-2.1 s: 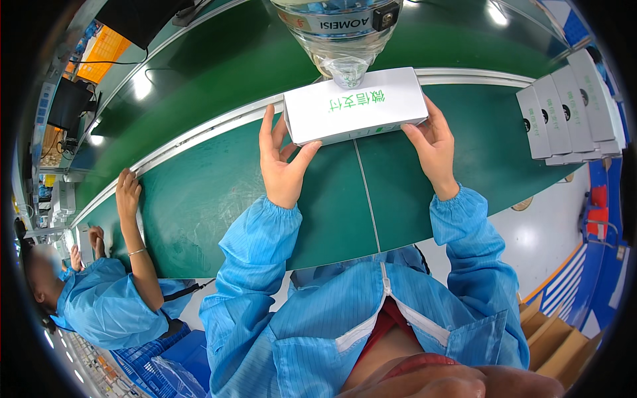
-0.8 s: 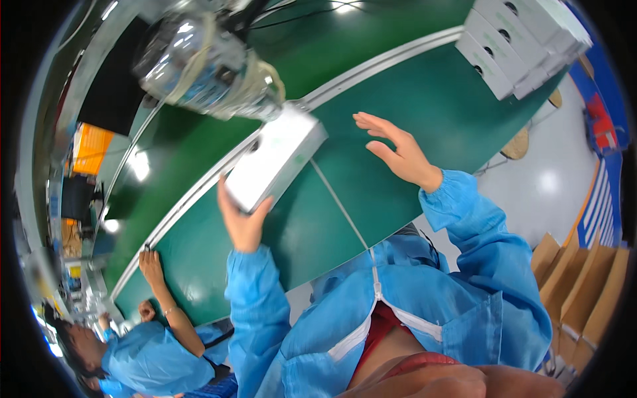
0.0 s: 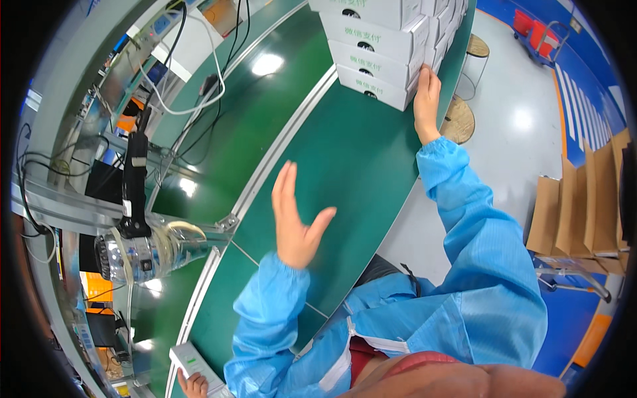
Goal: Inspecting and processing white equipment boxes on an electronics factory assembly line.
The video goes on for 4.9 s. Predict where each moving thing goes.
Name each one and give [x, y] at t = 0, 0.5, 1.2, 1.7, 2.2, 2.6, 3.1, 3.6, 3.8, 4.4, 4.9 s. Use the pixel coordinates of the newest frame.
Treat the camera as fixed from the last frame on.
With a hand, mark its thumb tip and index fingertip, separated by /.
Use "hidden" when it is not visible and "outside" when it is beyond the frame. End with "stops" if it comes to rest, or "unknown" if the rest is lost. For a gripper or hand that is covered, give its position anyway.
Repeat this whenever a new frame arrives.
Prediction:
white box with green print: [363, 3] outside [294, 37] [256, 94] [226, 266] [254, 273] [259, 264] [234, 250] [234, 248] [229, 248] [227, 250]
white box with green print: [373, 35] [369, 45] [326, 105] [278, 121] stops
white box with green print: [375, 65] [372, 75] [336, 132] [274, 169] stops
white box with green print: [375, 89] [374, 98] [343, 152] [297, 185] stops
left hand: [329, 208]/[292, 164] outside/[306, 3] [266, 82]/[298, 74] [268, 162]/[193, 132] [331, 303]/[196, 333] [277, 309]/[231, 291] [277, 305]/[242, 287] [248, 283]/[214, 270] [249, 282]/[212, 268] [243, 281]/[207, 269] [242, 280]/[201, 271]
right hand: [426, 71]/[424, 66] [407, 78]/[410, 70] [366, 97]/[338, 95] [335, 40]/[321, 18] [234, 176]/[247, 57] [268, 246]/[265, 210] [287, 228]/[278, 207] [265, 228]/[252, 200] stops

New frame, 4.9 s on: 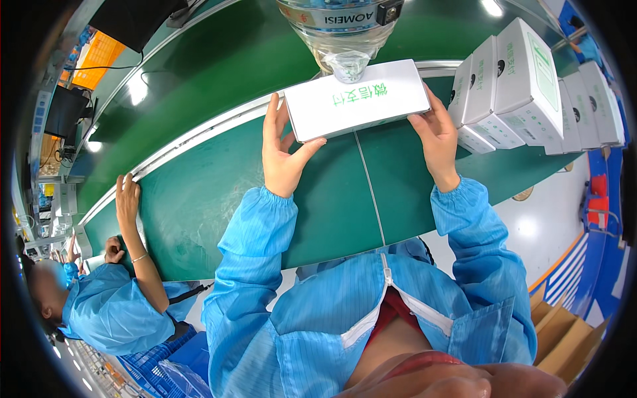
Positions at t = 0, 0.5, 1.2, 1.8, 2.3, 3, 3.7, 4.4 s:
white box with green print: [356, 100] [357, 101] [357, 100] [357, 100] [357, 101] [287, 135] [110, 235] [110, 235]
white box with green print: [529, 83] [529, 83] [529, 83] [529, 83] [529, 83] [529, 83] [529, 83] [488, 142]

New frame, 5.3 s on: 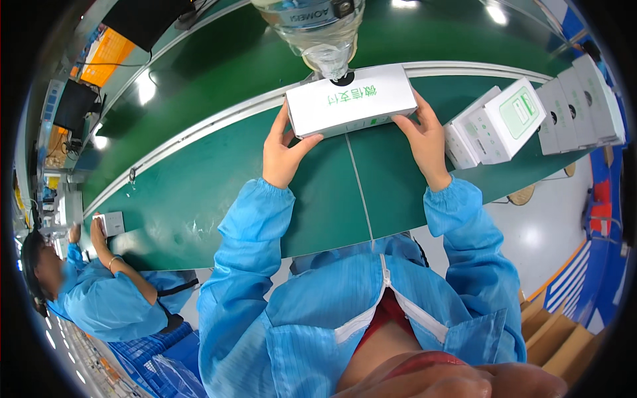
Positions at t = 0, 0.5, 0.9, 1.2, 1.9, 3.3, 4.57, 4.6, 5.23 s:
white box with green print: [351, 101] [350, 100] [350, 98] [350, 98] [349, 99] [350, 100] [348, 101] [348, 100] [111, 212]
left hand: [320, 137]/[290, 98] [318, 139]/[286, 98] [319, 137]/[279, 94] [314, 137]/[276, 94] [316, 136]/[272, 96] [316, 137]/[271, 96] [316, 135]/[272, 94] [316, 135]/[273, 92] [183, 208]/[156, 201]
right hand: [397, 116]/[409, 86] [404, 118]/[413, 90] [404, 115]/[414, 88] [404, 116]/[413, 89] [405, 115]/[413, 88] [407, 116]/[415, 90] [406, 117]/[412, 88] [405, 117]/[412, 88] [524, 182]/[537, 167]

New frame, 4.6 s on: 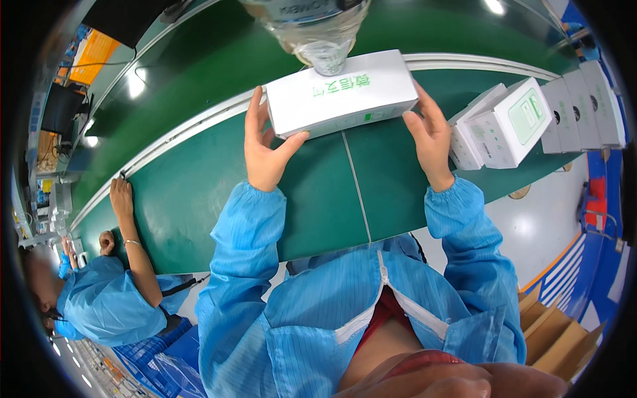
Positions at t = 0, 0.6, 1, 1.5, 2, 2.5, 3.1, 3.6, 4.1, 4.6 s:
white box with green print: [341, 94] [97, 225] stops
white box with green print: [511, 123] [511, 123] [494, 108] [479, 137] [334, 133] [345, 95] stops
left hand: [308, 134]/[259, 88] [171, 217]/[144, 211] [445, 152]/[441, 135] [414, 168]/[399, 125] [306, 183]/[271, 132] [311, 138]/[275, 93] [304, 143]/[264, 96] [308, 143]/[260, 96] stops
right hand: [404, 114]/[411, 82] [525, 184]/[540, 170] [545, 110]/[540, 96] [531, 181]/[557, 155] [382, 168]/[413, 122] [394, 111]/[407, 75] stops

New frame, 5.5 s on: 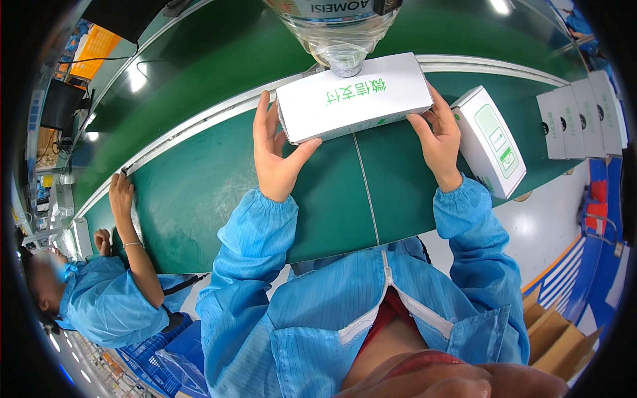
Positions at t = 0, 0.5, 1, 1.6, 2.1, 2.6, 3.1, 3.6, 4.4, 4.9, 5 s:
white box with green print: [353, 99] [354, 99] [354, 97] [353, 98] [355, 97] [360, 100] [257, 150] [103, 232] stops
white box with green print: [488, 141] [488, 141] [488, 141] [488, 141] [488, 141] [488, 141] [488, 141] [489, 142] [375, 112] [353, 100] [351, 100]
left hand: [313, 141]/[264, 94] [313, 141]/[264, 94] [313, 140]/[263, 94] [317, 142]/[266, 95] [317, 142]/[265, 95] [315, 144]/[266, 95] [230, 194]/[193, 166] [444, 112]/[431, 91] [338, 145]/[305, 100] [315, 142]/[278, 99] [313, 142]/[277, 99]

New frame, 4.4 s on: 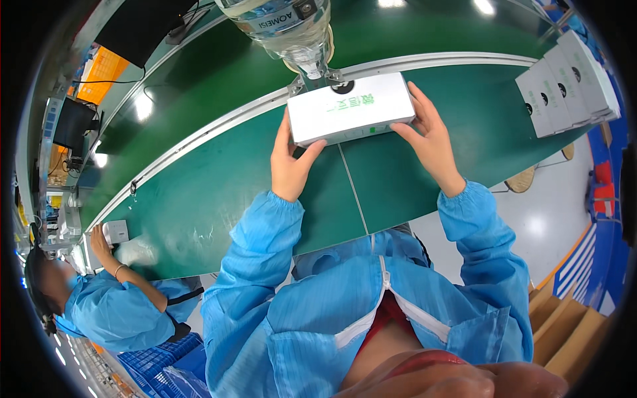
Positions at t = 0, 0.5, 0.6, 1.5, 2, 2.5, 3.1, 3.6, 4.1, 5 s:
white box with green print: [350, 108] [331, 101] stops
left hand: [323, 143]/[292, 107] [303, 142]/[269, 107] [301, 142]/[268, 107] [300, 140]/[267, 108] [298, 139]/[266, 108] [295, 138]/[267, 108] unknown
right hand: [395, 127]/[408, 87] [379, 116]/[387, 83] [379, 116]/[388, 82] [383, 110]/[393, 80] stops

